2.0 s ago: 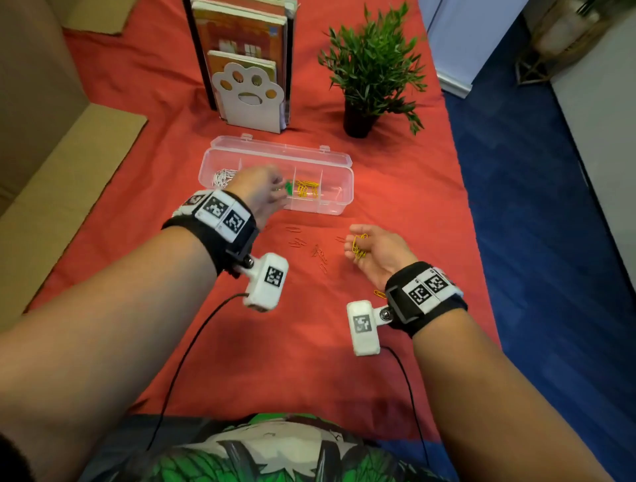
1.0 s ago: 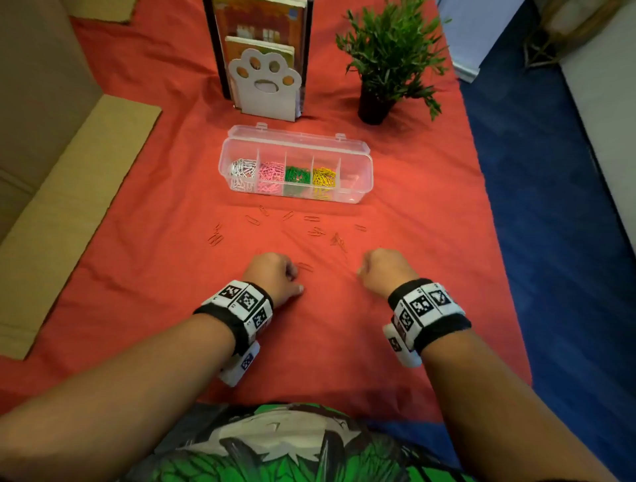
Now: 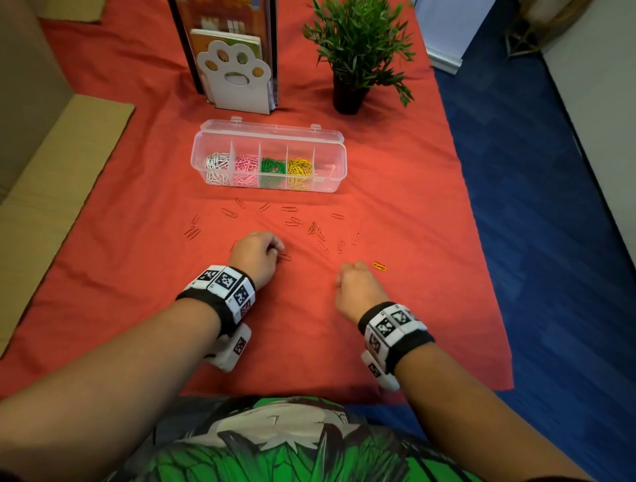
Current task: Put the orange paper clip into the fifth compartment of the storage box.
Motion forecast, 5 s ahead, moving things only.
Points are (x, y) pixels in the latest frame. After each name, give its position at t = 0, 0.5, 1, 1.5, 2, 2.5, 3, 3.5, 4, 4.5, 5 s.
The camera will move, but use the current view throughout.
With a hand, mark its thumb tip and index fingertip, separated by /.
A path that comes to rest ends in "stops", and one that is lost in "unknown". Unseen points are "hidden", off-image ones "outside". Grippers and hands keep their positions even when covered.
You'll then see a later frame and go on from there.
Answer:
bunch of orange paper clips: (316, 232) (316, 232) (316, 232) hidden hidden hidden hidden (330, 252) hidden hidden hidden
left hand: (271, 250)/(281, 251) (286, 258)/(284, 250) (266, 242)/(272, 245) (243, 233)/(236, 237) (237, 236)/(239, 237) (273, 253)/(268, 257) (269, 253)/(269, 254) (297, 213)/(300, 219) (294, 222)/(291, 223) (285, 199)/(291, 210) (287, 209)/(284, 212)
right hand: (344, 284)/(341, 277) (348, 240)/(365, 230) (334, 239)/(327, 236) (317, 221)/(322, 224) (313, 225)/(308, 224) (338, 235)/(335, 241) (336, 246)/(333, 237) (342, 237)/(343, 247) (334, 251)/(339, 243) (345, 212)/(344, 211) (328, 230)/(332, 225)

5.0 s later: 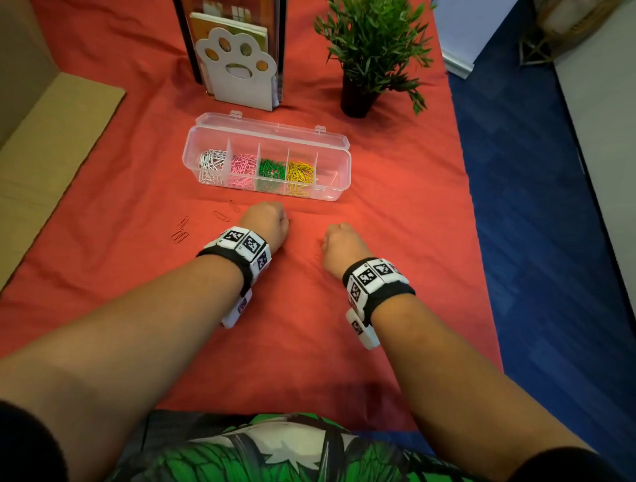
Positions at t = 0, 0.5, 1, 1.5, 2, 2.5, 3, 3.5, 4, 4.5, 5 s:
bunch of orange paper clips: hidden hidden (329, 245) (356, 250) (345, 225) (335, 201) (326, 179) stops
bunch of orange paper clips: hidden hidden hidden (304, 183) (326, 178) stops
left hand: (284, 217)/(280, 219) (242, 209)/(248, 213) (262, 218)/(259, 219) (311, 172)/(321, 170) (316, 157)/(327, 152) (185, 214)/(194, 206) (179, 233)/(170, 212) (175, 232)/(179, 227) (184, 220)/(181, 217) (204, 226)/(209, 226) (317, 178)/(326, 182)
right hand: (326, 243)/(330, 237) (327, 254)/(327, 246) (325, 240)/(324, 244) (352, 228)/(348, 233) (374, 228)/(366, 215) (335, 166)/(331, 151) (245, 216)/(233, 200) (221, 229)/(218, 229) (237, 231)/(233, 235) (258, 232)/(253, 228) (384, 225)/(375, 214)

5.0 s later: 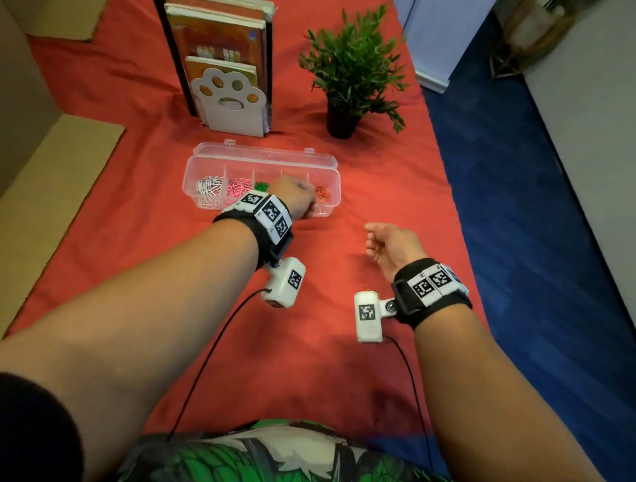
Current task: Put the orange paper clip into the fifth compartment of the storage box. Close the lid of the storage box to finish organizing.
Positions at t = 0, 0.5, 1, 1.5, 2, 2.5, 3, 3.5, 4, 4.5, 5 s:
clear plastic storage box: (262, 182) (262, 182) (262, 182) (262, 182) (265, 182) (256, 200) stops
single yellow paper clip: (373, 292) (373, 292) (373, 292) (345, 274) (313, 253) (277, 228) (284, 217) (328, 204) hidden hidden hidden
left hand: (311, 197)/(319, 201) (287, 229)/(292, 220) (272, 272)/(277, 260) (283, 272)/(286, 257) (201, 201)/(203, 183) (196, 228)/(202, 213) (278, 215)/(277, 210) (267, 207)/(270, 206) (283, 217)/(277, 203) (185, 212)/(181, 190) (184, 205)/(188, 189)
right hand: (376, 237)/(367, 227) (367, 189)/(349, 177) (379, 253)/(368, 251) (378, 293)/(375, 282) (313, 228)/(308, 220) (279, 222)/(275, 219) (289, 214)/(284, 209) (335, 208)/(329, 201) (291, 214)/(285, 212) (338, 186)/(333, 179) (331, 200)/(331, 165)

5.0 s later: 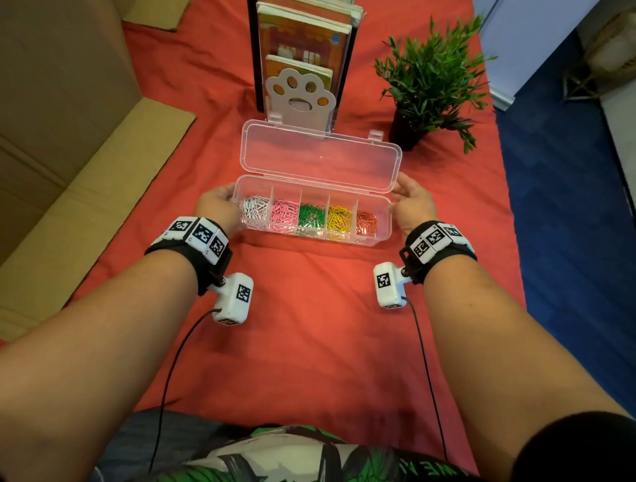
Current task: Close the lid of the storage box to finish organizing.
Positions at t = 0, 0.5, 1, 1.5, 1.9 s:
left hand: (242, 200)/(247, 184) (226, 178)/(243, 189) (247, 198)/(243, 194) (245, 199)/(241, 199) (246, 201)/(241, 200)
right hand: (386, 214)/(390, 177) (385, 210)/(384, 193) (363, 232)/(368, 200) (266, 225)/(281, 186) (270, 224)/(279, 186)

